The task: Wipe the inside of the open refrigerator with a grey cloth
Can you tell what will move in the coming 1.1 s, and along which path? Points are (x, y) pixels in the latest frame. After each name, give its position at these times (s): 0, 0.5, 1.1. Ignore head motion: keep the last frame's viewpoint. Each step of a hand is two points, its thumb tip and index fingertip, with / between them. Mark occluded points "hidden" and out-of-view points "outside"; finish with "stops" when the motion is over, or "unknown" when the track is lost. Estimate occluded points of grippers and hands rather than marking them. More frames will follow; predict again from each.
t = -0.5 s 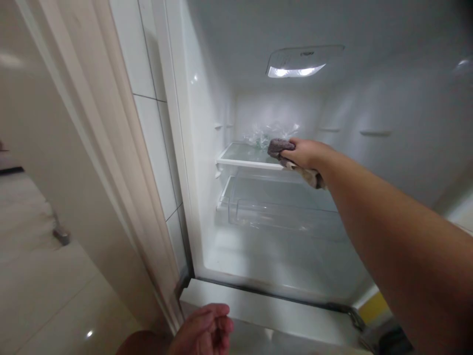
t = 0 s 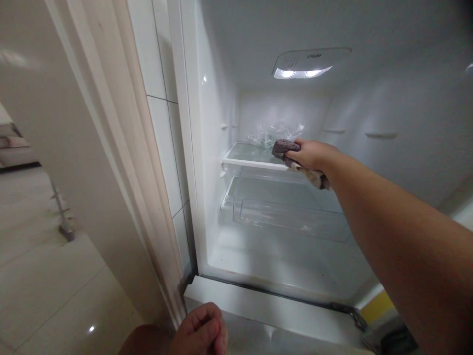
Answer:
left hand: (216, 323)/(218, 336) (197, 296)/(196, 307) (194, 58)/(199, 54)

